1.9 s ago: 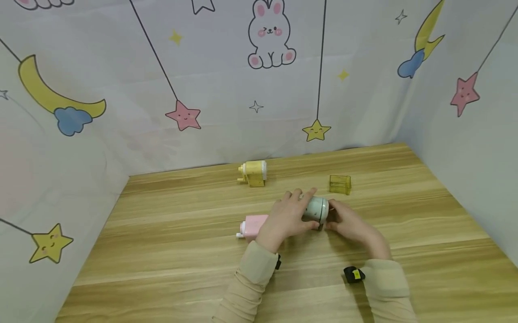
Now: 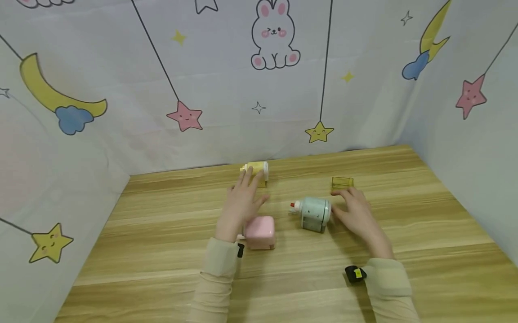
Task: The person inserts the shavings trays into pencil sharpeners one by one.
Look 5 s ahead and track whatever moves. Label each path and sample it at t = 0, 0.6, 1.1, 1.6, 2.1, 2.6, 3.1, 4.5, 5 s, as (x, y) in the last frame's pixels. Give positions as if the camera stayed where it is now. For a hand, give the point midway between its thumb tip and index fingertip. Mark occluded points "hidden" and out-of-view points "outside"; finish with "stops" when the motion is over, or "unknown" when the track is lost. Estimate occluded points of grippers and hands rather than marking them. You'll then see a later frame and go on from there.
yellow pencil sharpener: (256, 174) (256, 174) (256, 174) (258, 174) (257, 174) (258, 174) (260, 177) (271, 181) (273, 182)
translucent yellow shavings tray: (342, 186) (342, 186) (342, 186) (341, 187) (340, 187) (338, 188) (332, 188) (309, 189) (306, 190)
left hand: (262, 182) (257, 176) (258, 175) (258, 172) (256, 170) (256, 171) (258, 174) (269, 179) (270, 181)
right hand: (326, 198) (328, 191) (331, 185) (334, 183) (337, 185) (335, 186) (329, 186) (305, 188) (302, 189)

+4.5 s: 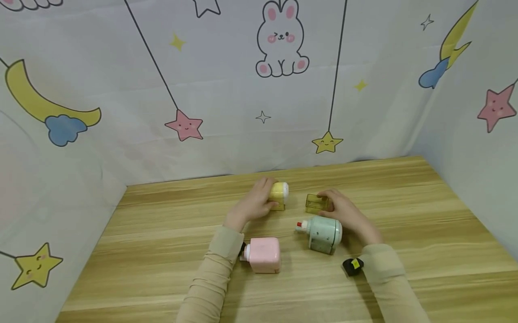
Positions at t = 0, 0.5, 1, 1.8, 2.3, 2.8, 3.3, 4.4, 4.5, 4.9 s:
translucent yellow shavings tray: (316, 204) (314, 205) (311, 204) (304, 205) (302, 205) (298, 205) (296, 204) stops
right hand: (312, 202) (309, 203) (307, 203) (301, 203) (299, 203) (298, 201) (300, 205) stops

